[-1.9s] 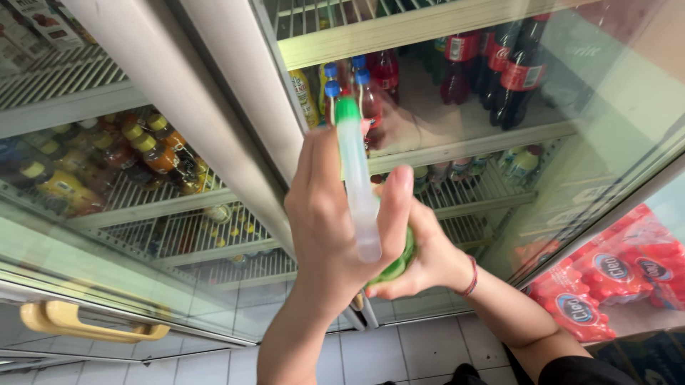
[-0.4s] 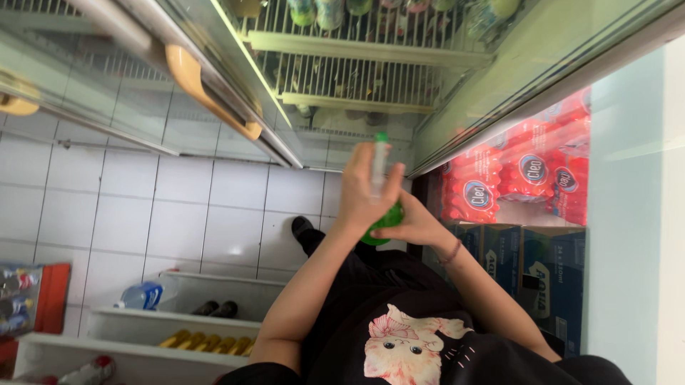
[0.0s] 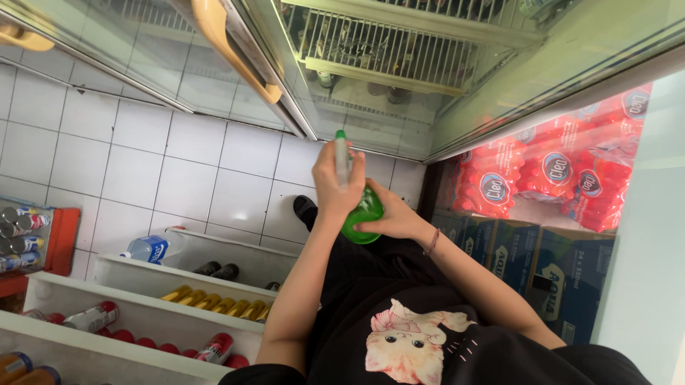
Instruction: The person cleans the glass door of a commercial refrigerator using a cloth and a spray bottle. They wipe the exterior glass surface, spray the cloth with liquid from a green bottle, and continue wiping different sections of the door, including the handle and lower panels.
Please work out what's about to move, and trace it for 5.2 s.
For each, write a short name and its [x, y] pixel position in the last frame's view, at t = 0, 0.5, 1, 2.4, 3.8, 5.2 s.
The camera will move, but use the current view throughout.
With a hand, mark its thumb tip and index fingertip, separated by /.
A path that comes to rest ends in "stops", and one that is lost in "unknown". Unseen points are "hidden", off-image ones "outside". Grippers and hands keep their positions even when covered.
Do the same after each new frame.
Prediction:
green spray bottle: [359, 207] [391, 211] [355, 204] [41, 358] outside outside
plain gray-brown cloth: hidden hidden hidden [87, 229] [87, 229] [308, 167]
left hand: [362, 154]/[351, 145] [424, 166]/[419, 149] [359, 157]/[347, 143] outside outside [175, 333]/[159, 319]
right hand: [358, 229]/[358, 179] [382, 219]/[395, 183] [350, 221]/[353, 175] [92, 265]/[13, 246] [28, 349]/[42, 338] [153, 301]/[151, 298]

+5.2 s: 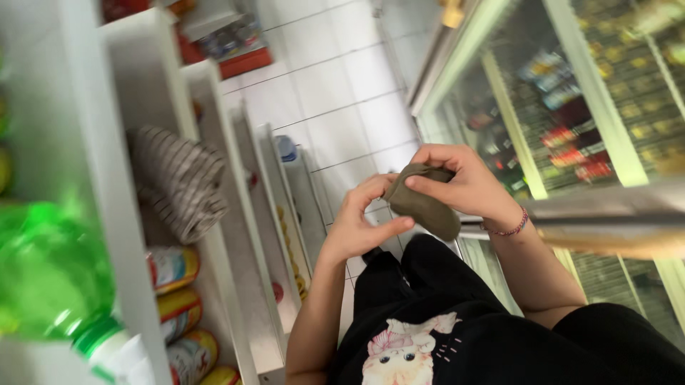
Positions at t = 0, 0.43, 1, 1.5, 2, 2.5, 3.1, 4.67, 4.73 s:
plain gray-brown cloth: [423, 201] [428, 204] [471, 291] [500, 273] [632, 265] [679, 286] [639, 282] outside outside
left hand: [411, 217]/[407, 196] [511, 216]/[515, 196] [615, 314]/[635, 270] outside outside outside outside unknown
right hand: [411, 182]/[409, 178] [569, 192]/[535, 164] [642, 368]/[639, 350] outside outside outside outside unknown

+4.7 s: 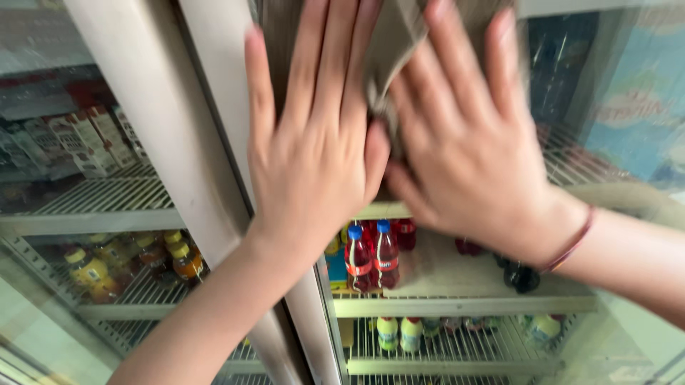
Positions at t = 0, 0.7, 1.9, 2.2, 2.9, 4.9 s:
plain gray-brown cloth: [387, 64] [346, 93] outside outside [616, 224] [353, 312]
left hand: [379, 107]/[359, 9] [340, 123]/[316, 14] outside outside [599, 238]/[667, 189] [346, 318]/[339, 296]
right hand: [385, 160]/[398, 57] [348, 166]/[348, 62] outside outside [560, 254]/[613, 228] [356, 323]/[357, 300]

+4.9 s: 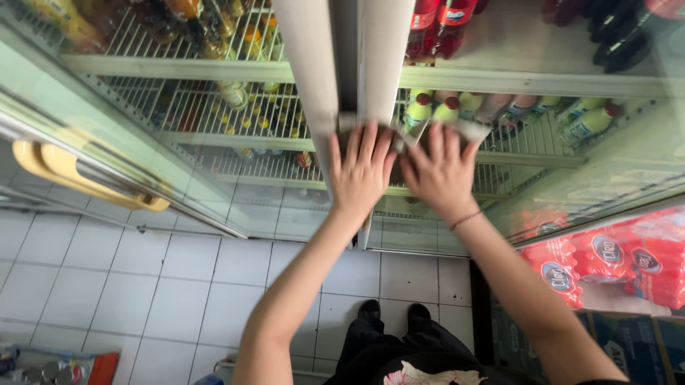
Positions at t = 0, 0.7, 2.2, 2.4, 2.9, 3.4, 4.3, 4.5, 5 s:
plain gray-brown cloth: [404, 144] [535, 60] [527, 205] [676, 117] [517, 221] outside [560, 219] [603, 159] [473, 215]
left hand: [394, 151]/[389, 122] [532, 52]/[513, 17] [525, 216]/[524, 188] [644, 158]/[659, 112] [514, 232]/[515, 203] outside [572, 225]/[584, 202] [618, 184]/[613, 145] [471, 222]/[456, 201]

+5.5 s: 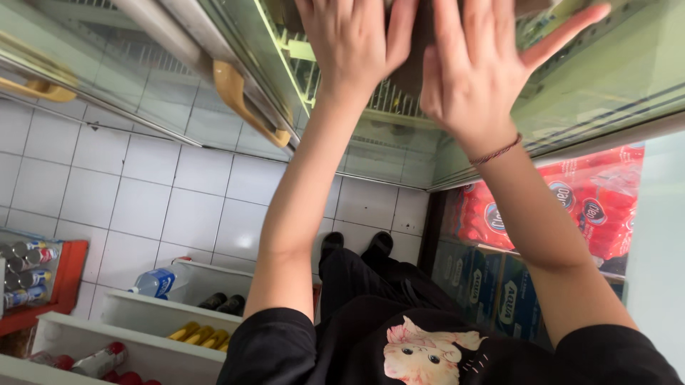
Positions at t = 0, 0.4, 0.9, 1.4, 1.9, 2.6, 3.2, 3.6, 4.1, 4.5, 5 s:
plain gray-brown cloth: [417, 37] [364, 137] [350, 27] [338, 66] [336, 108] [352, 170] [409, 151] [404, 183] [462, 164] [424, 184] [445, 158]
left hand: [403, 11]/outside [363, 146]/[345, 119] [344, 46]/outside [329, 74]/[292, 30] [337, 117]/[307, 96] [355, 173]/[335, 164] [436, 165]/[433, 147] [415, 187]/[428, 181] [487, 169]/[494, 154] [425, 184]/[443, 187] [454, 169]/[466, 156]
right hand: [447, 61]/[445, 10] [385, 165]/[379, 135] [373, 88]/[377, 44] [364, 115]/[370, 76] [357, 136]/[357, 112] [369, 183]/[364, 175] [422, 206]/[429, 203] [439, 216]/[447, 214] [445, 217]/[453, 213] [445, 217]/[453, 215] [429, 220]/[435, 216]

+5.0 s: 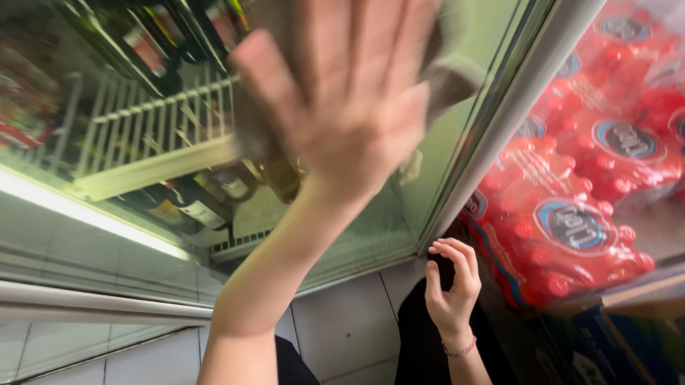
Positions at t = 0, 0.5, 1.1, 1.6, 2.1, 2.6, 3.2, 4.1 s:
plain gray-brown cloth: [353, 75] [428, 210] [380, 239] [295, 247] [224, 179] [279, 288] [89, 193] [274, 312]
left hand: [392, 93]/[390, 23] [433, 208]/[459, 195] [381, 235]/[407, 221] [306, 238]/[270, 228] [261, 188]/[230, 166] [292, 274]/[262, 278] [171, 146]/[119, 133] [277, 319]/[260, 307]
right hand: [433, 260]/[437, 246] [441, 286]/[445, 270] [421, 291]/[419, 276] [355, 264]/[347, 251] [313, 273]/[304, 264] [306, 284]/[296, 277] [294, 296]/[283, 289] [288, 304]/[274, 291]

